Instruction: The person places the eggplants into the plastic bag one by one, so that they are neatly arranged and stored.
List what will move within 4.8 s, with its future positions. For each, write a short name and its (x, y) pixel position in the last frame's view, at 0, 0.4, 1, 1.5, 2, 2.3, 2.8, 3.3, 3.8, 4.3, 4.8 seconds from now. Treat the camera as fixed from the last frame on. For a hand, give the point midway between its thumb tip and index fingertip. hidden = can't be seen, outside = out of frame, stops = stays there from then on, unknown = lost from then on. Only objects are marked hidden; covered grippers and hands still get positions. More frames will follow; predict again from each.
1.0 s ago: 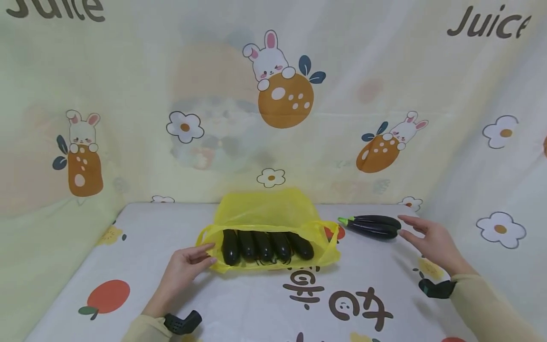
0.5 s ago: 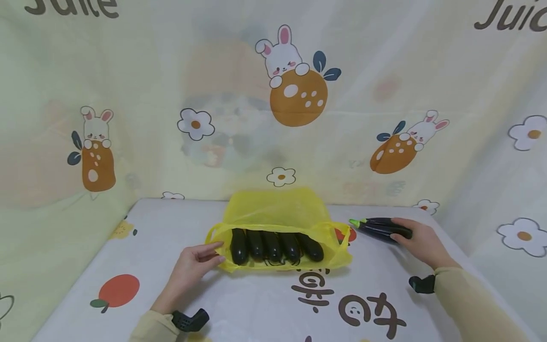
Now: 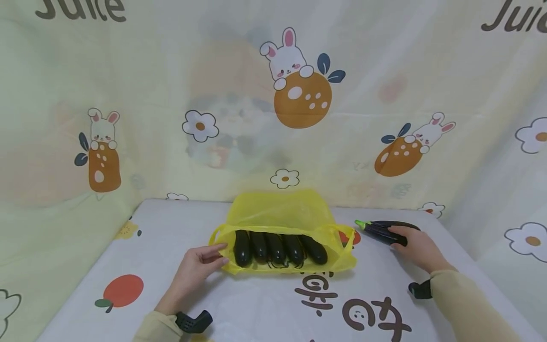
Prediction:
dark purple eggplant with green stem: (384, 234) (384, 234) (388, 232) (373, 228) (310, 257) (283, 250) (272, 238) (265, 235) (270, 238) stops
right hand: (393, 236) (396, 237) (400, 234) (387, 232) (330, 260) (300, 254) (281, 237) (274, 231) (281, 234) (378, 228) (414, 219)

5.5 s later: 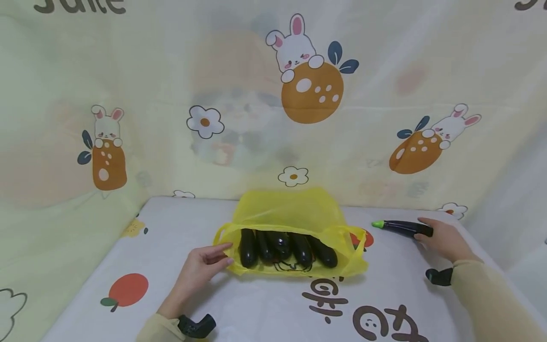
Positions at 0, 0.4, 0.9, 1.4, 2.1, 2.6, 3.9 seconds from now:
dark purple eggplant with green stem: (405, 228) (405, 227) (413, 222) (344, 264) (304, 236) stops
right hand: (421, 227) (420, 228) (425, 226) (363, 268) (320, 242) (314, 232) (313, 227)

